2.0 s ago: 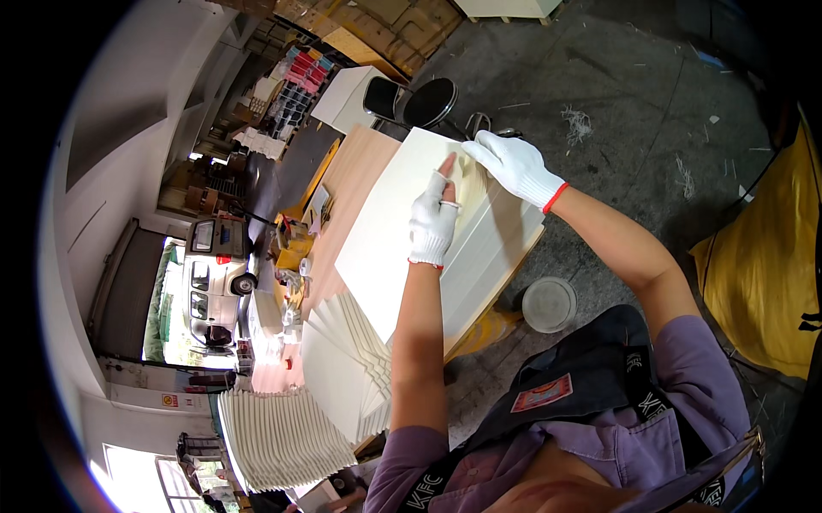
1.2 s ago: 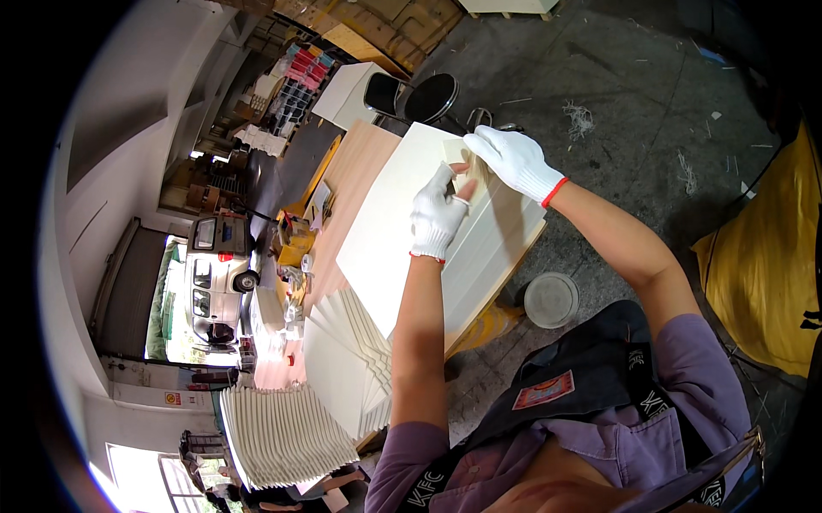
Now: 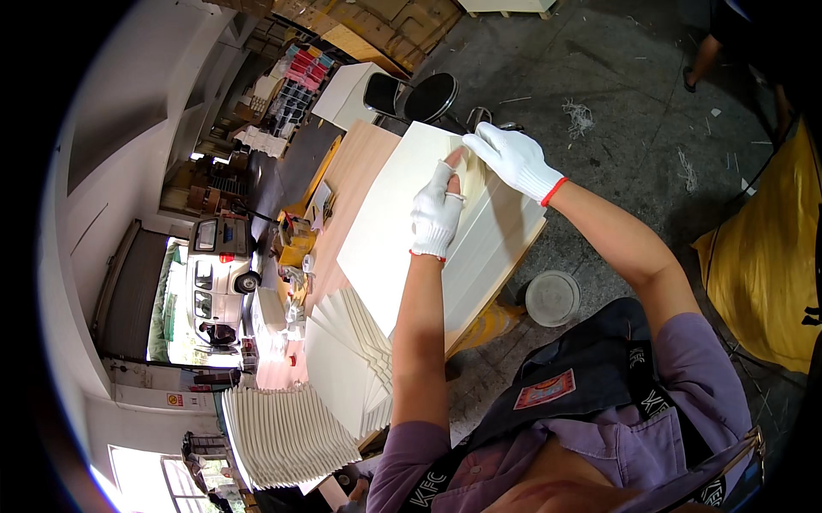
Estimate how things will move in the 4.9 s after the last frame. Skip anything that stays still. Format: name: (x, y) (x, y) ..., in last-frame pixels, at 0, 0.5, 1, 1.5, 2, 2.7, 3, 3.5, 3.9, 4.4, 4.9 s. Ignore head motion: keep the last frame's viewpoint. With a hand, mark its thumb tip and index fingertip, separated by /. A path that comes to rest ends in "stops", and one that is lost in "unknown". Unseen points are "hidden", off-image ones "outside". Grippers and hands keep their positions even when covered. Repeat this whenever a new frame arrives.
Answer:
left hand: (464, 177)/(458, 160) (473, 186)/(464, 164) (467, 184)/(464, 155) (466, 180)/(462, 159) (467, 175)/(461, 155) (473, 178)/(464, 159) (473, 181)/(466, 161) (474, 182)/(468, 164) (473, 191)/(471, 158) (467, 171)/(462, 151) (472, 183)/(465, 161)
right hand: (469, 140)/(485, 145) (473, 139)/(484, 142) (487, 163)/(503, 147) (471, 139)/(479, 144) (472, 142)/(481, 145) (475, 141)/(483, 144) (475, 141)/(484, 144) (477, 141)/(484, 143) (493, 143)/(510, 143) (472, 155)/(481, 151) (478, 143)/(480, 146)

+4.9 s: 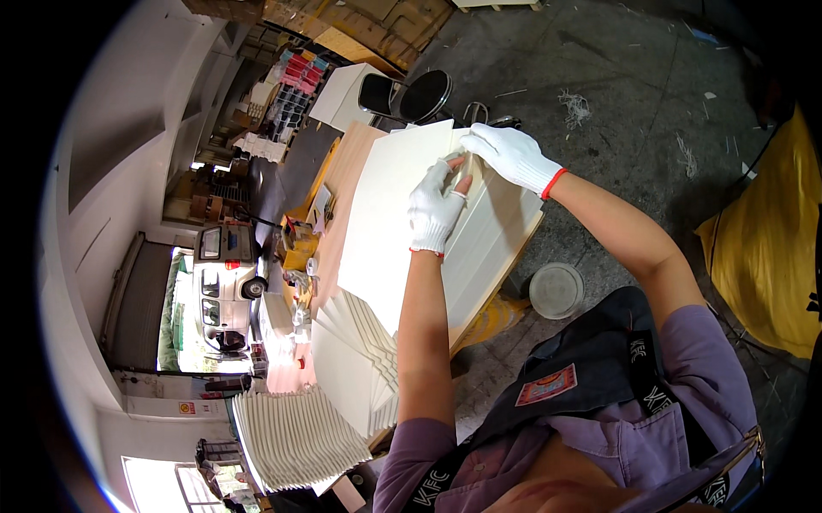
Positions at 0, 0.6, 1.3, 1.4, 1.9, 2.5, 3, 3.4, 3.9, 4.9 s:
right hand: (467, 140)/(471, 143) (468, 141)/(476, 142) (467, 142)/(477, 145) (468, 142)/(478, 143) (480, 130)/(496, 132) (467, 146)/(473, 147) (469, 142)/(480, 145) (469, 144)/(473, 143) (472, 143)/(478, 144) (472, 144)/(482, 145)

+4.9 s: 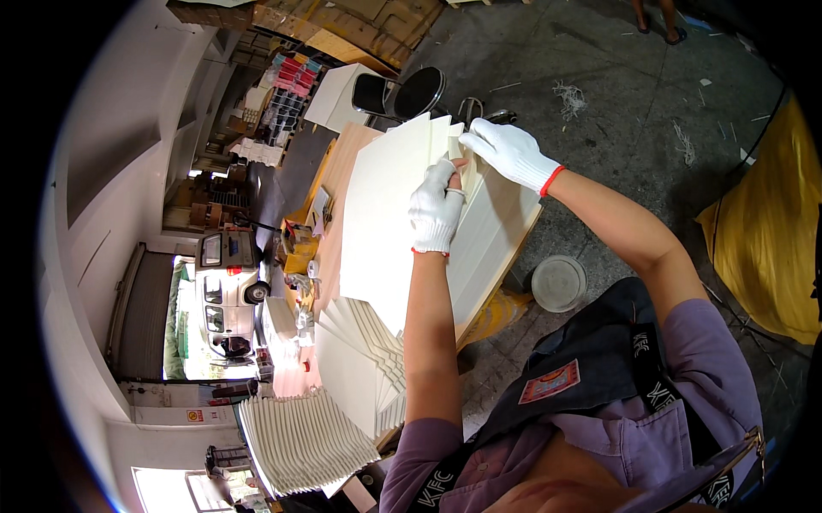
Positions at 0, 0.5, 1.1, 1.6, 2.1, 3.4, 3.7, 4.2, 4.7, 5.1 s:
bunch of white paper sheets: (392, 218) (394, 217) (393, 222) (428, 234) (425, 269) (350, 364) stops
left hand: (460, 175)/(458, 158) (467, 181)/(463, 157) (410, 315)/(426, 268) (400, 361)/(446, 310) (422, 349)/(422, 336) (409, 360)/(370, 350) (410, 333)/(390, 316) (384, 281)/(364, 264) (385, 175)/(382, 183) (441, 186)/(435, 175)
right hand: (465, 141)/(476, 141) (467, 140)/(480, 139) (436, 174)/(434, 175) (509, 168)/(505, 166) (491, 172)/(483, 168) (524, 149)/(520, 121) (502, 159)/(506, 140) (508, 160)/(512, 140) (506, 163)/(512, 145) (478, 162)/(510, 152)

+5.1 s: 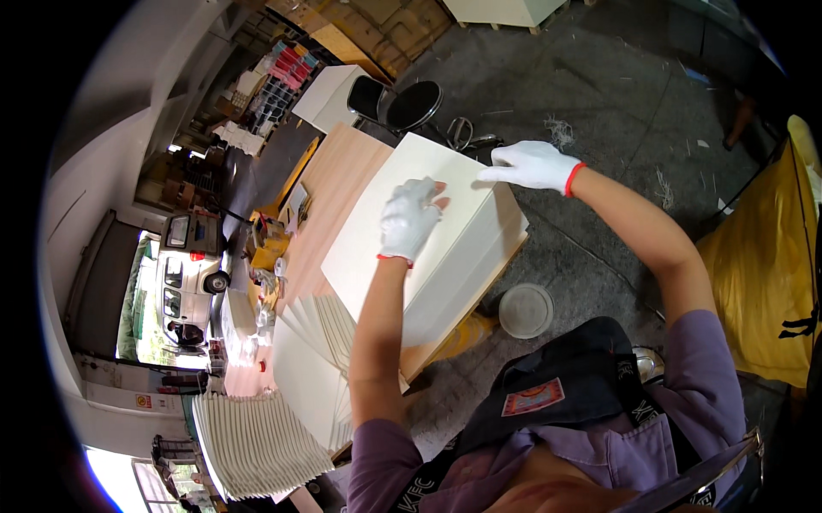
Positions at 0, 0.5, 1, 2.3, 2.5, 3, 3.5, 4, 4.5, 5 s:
left hand: (440, 199)/(435, 187) (451, 200)/(452, 181) (463, 204)/(454, 180) (468, 203)/(455, 188) (466, 200)/(456, 181) (451, 193)/(457, 180) (467, 204)/(456, 184) (463, 208)/(464, 172) (459, 186)/(456, 165) (469, 200)/(461, 178)
right hand: (484, 182)/(514, 176) (450, 164)/(472, 170) (466, 152)/(475, 160) (470, 164)/(468, 156) (465, 156)/(477, 160) (475, 171)/(488, 163) (467, 155)/(482, 164) (486, 162)/(507, 161) (473, 178)/(490, 163) (474, 159)/(481, 163)

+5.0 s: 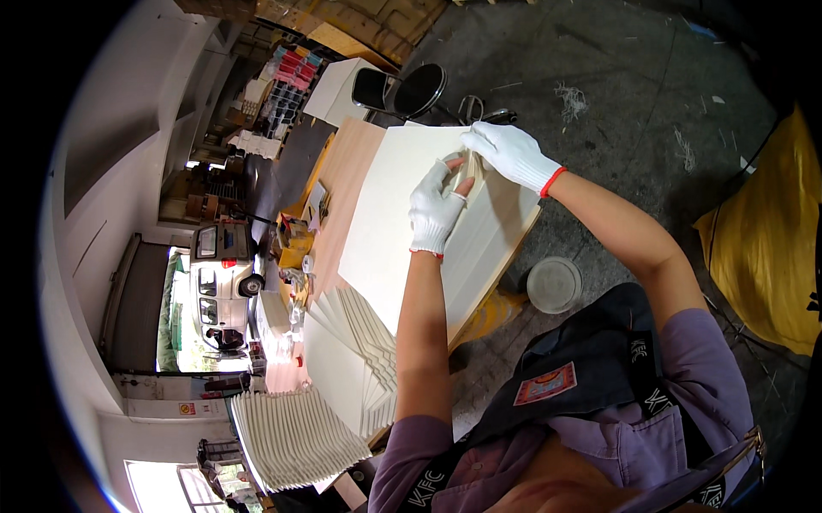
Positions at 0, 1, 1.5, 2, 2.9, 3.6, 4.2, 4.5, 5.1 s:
right hand: (466, 139)/(477, 142) (467, 137)/(478, 144) (467, 136)/(481, 144) (463, 148)/(473, 147) (466, 141)/(481, 148) (465, 139)/(480, 148) (469, 136)/(484, 147) (483, 160)/(500, 149) (471, 138)/(475, 144)

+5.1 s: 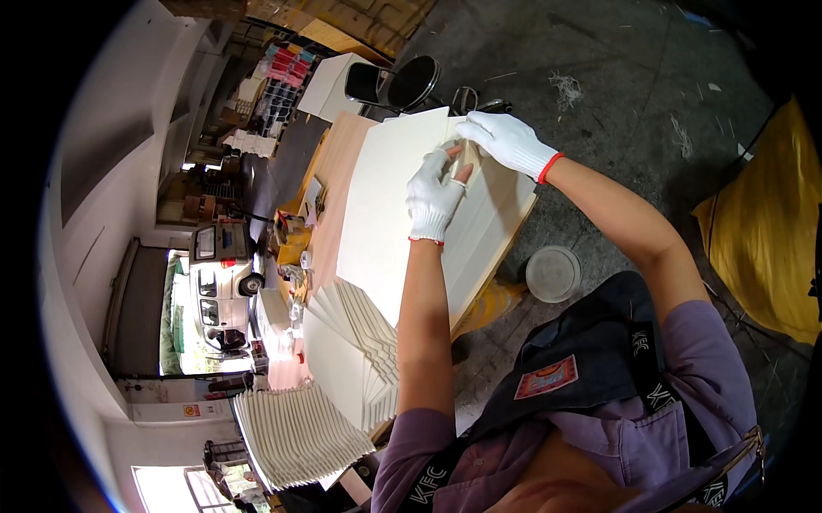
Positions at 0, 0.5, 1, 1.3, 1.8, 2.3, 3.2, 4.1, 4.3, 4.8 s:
right hand: (463, 127)/(467, 133) (462, 129)/(471, 133) (464, 128)/(465, 130) (464, 128)/(468, 132) (465, 129)/(475, 134) (482, 135)/(497, 134) (466, 132)/(468, 136) (467, 131)/(469, 132) (468, 132)/(473, 134) (468, 130)/(477, 136)

